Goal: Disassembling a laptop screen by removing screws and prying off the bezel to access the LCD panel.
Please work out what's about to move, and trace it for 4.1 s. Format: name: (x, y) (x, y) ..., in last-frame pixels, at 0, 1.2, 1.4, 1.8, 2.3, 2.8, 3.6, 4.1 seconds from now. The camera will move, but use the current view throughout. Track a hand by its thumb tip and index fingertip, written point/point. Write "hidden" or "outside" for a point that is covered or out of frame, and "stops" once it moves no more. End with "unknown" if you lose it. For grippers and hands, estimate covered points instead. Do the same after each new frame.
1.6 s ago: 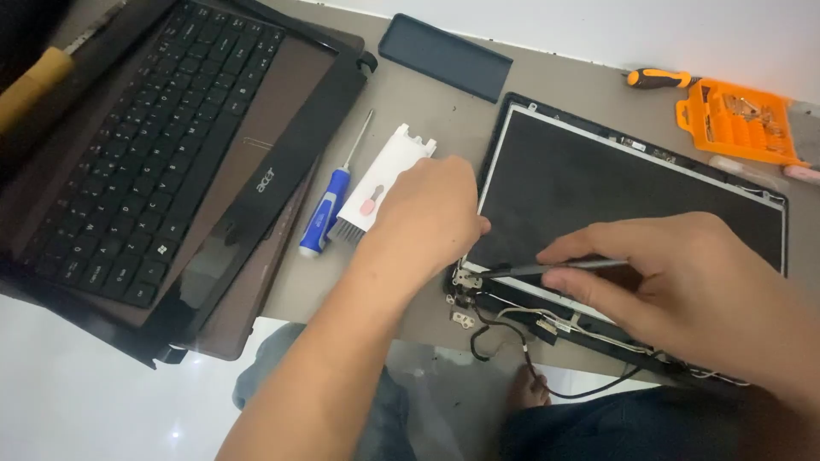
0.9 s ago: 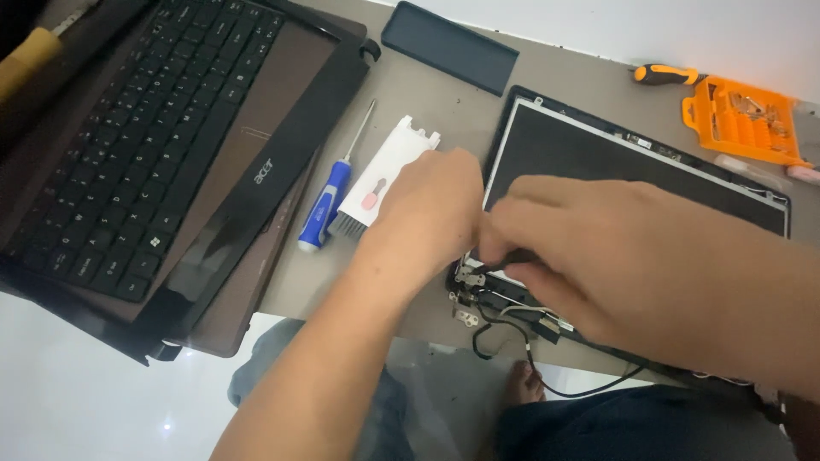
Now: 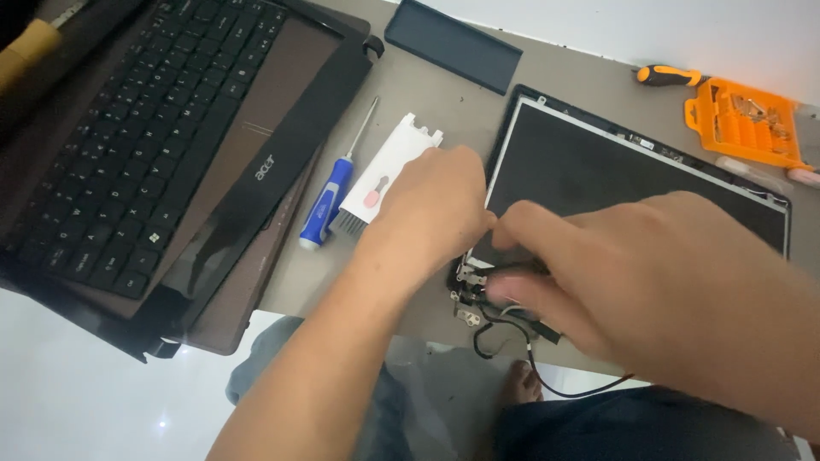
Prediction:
silver precision screwdriver: (512, 269) (500, 271) (496, 270) (487, 268) outside outside outside outside
left hand: (481, 227)/(465, 211) (482, 223)/(461, 209) (486, 226)/(463, 210) (484, 222)/(466, 209) (503, 228)/(471, 218) (433, 216)/(416, 204) (385, 236)/(377, 226) (443, 238)/(425, 229)
right hand: (508, 294)/(532, 253) (514, 321)/(507, 267) (538, 310)/(524, 290) (534, 295)/(540, 296) outside outside outside outside

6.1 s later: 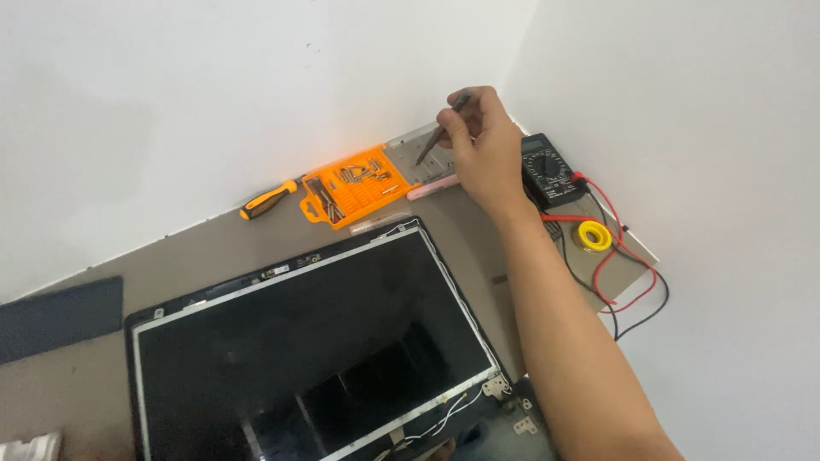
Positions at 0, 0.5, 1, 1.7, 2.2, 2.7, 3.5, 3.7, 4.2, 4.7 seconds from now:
silver precision screwdriver: (441, 129) (438, 130) (448, 124) (222, 325) (203, 346) (240, 361) (244, 349) (235, 349) (233, 380) (241, 379)
right hand: (445, 116)/(450, 102) (446, 107)/(454, 101) (458, 110)/(465, 99) (220, 304)/(207, 269) (196, 328)/(186, 290) (239, 354)/(233, 326) (248, 323)/(254, 297) (240, 324)/(242, 295) (251, 362)/(260, 340) (272, 351)/(257, 342)

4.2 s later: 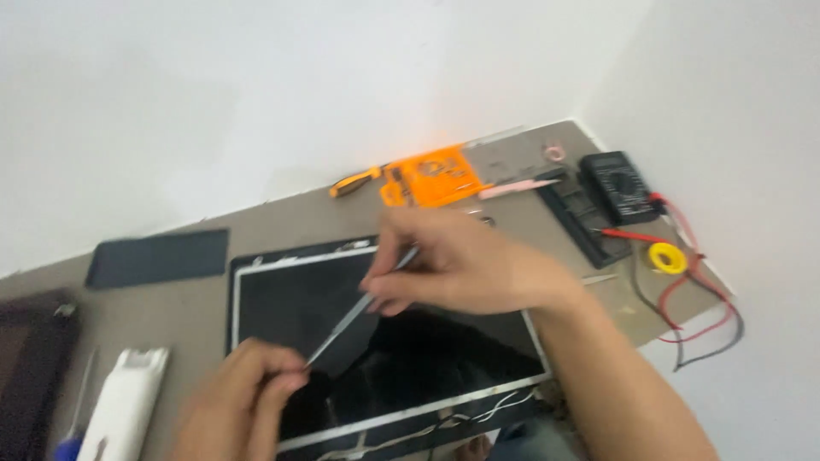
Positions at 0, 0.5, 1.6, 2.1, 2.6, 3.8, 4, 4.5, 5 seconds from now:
silver precision screwdriver: (363, 305) (374, 302) (306, 310) (305, 300) (513, 190) (503, 198) (490, 201) (477, 200) (478, 199)
left hand: (289, 384)/(298, 382) (235, 379)/(241, 378) (240, 353)/(261, 359) (223, 356)/(249, 327) (354, 387)/(334, 345) (348, 396)/(334, 349) (345, 397)/(331, 352) stops
right hand: (379, 292)/(385, 277) (397, 286)/(387, 275) (328, 324)/(310, 300) (331, 313)/(310, 297) (516, 194)/(524, 187) (506, 208)/(509, 192) (498, 203)/(487, 195) (481, 193)/(480, 186) (481, 174)/(485, 174)

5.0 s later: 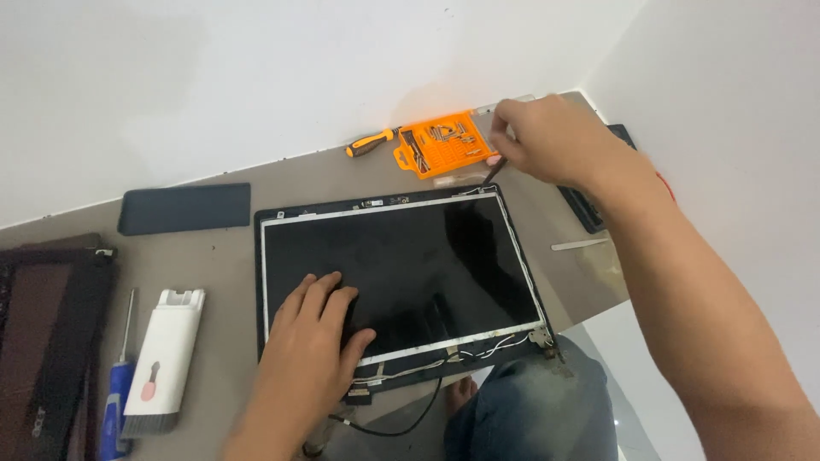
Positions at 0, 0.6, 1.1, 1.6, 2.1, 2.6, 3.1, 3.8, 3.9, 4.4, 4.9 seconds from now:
silver precision screwdriver: (501, 163) (498, 149) (505, 148) (497, 158) (498, 156) (504, 157) (551, 117) (544, 127) (544, 127) (537, 161) (421, 259)
left hand: (367, 338)/(354, 295) (365, 338)/(352, 295) (364, 333)/(351, 288) (364, 328)/(350, 288) (367, 330)/(352, 289) (366, 331)/(352, 288) (377, 332)/(364, 288) (376, 337)/(362, 298) (376, 336)/(362, 299) (364, 324)/(354, 293) (314, 318)/(338, 292)
right hand: (506, 138)/(510, 138) (505, 155)/(483, 103) (507, 160)/(512, 119) (499, 148)/(510, 145) (498, 157)/(488, 114) (501, 164)/(515, 156) (555, 115)/(561, 116) (547, 125)/(555, 128) (547, 124)/(556, 131) (536, 164)/(538, 155) (435, 254)/(424, 248)

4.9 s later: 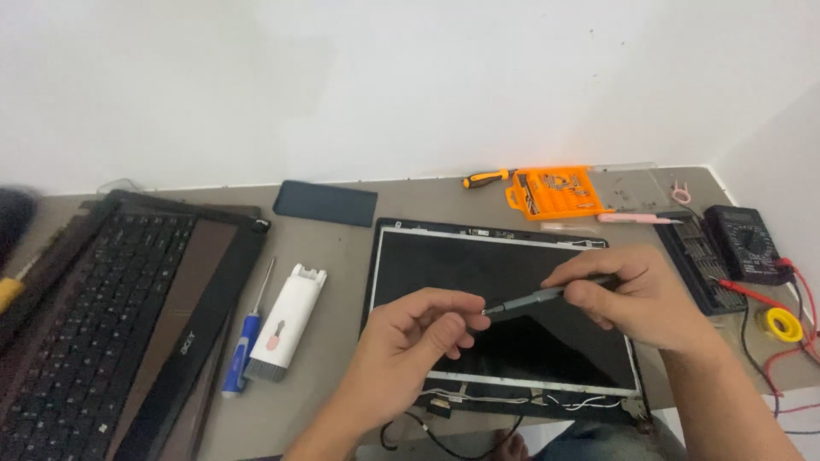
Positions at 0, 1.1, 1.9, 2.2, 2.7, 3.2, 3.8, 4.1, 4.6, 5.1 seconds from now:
silver precision screwdriver: (548, 295) (526, 294) (443, 197) (431, 194) (427, 196) (411, 189) (386, 185) (386, 184) (431, 181) (426, 162)
left hand: (458, 321)/(478, 305) (443, 299)/(449, 295) (444, 325)/(399, 266) (444, 323)/(385, 266) (448, 321)/(388, 264) (446, 319)/(385, 262) (442, 317)/(383, 259) (441, 318)/(381, 259) (396, 259)/(366, 232) (403, 247)/(375, 221)
right hand: (565, 292)/(552, 285) (533, 321)/(526, 285) (447, 201)/(448, 190) (433, 198)/(437, 192) (428, 199)/(430, 192) (413, 192)/(421, 183) (381, 185)/(392, 176) (391, 182)/(382, 174) (430, 180)/(441, 172) (443, 163)/(438, 189)

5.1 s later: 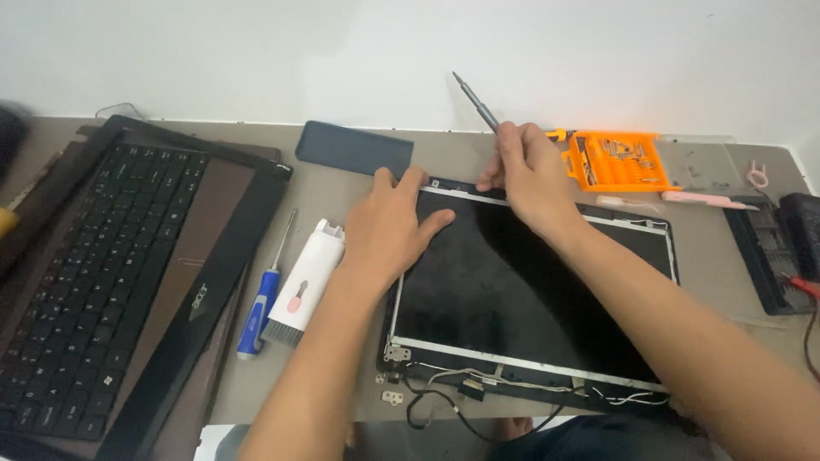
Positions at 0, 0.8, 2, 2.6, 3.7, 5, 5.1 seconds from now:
silver precision screwdriver: (487, 115) (473, 126) (478, 144) (471, 166) (504, 151) (480, 152) (481, 153)
right hand: (509, 119)/(494, 149) (488, 144)/(495, 151) (463, 182)/(478, 163) (466, 184)/(478, 181) (510, 150)/(517, 145) (486, 154)/(494, 144) (486, 154)/(496, 145)

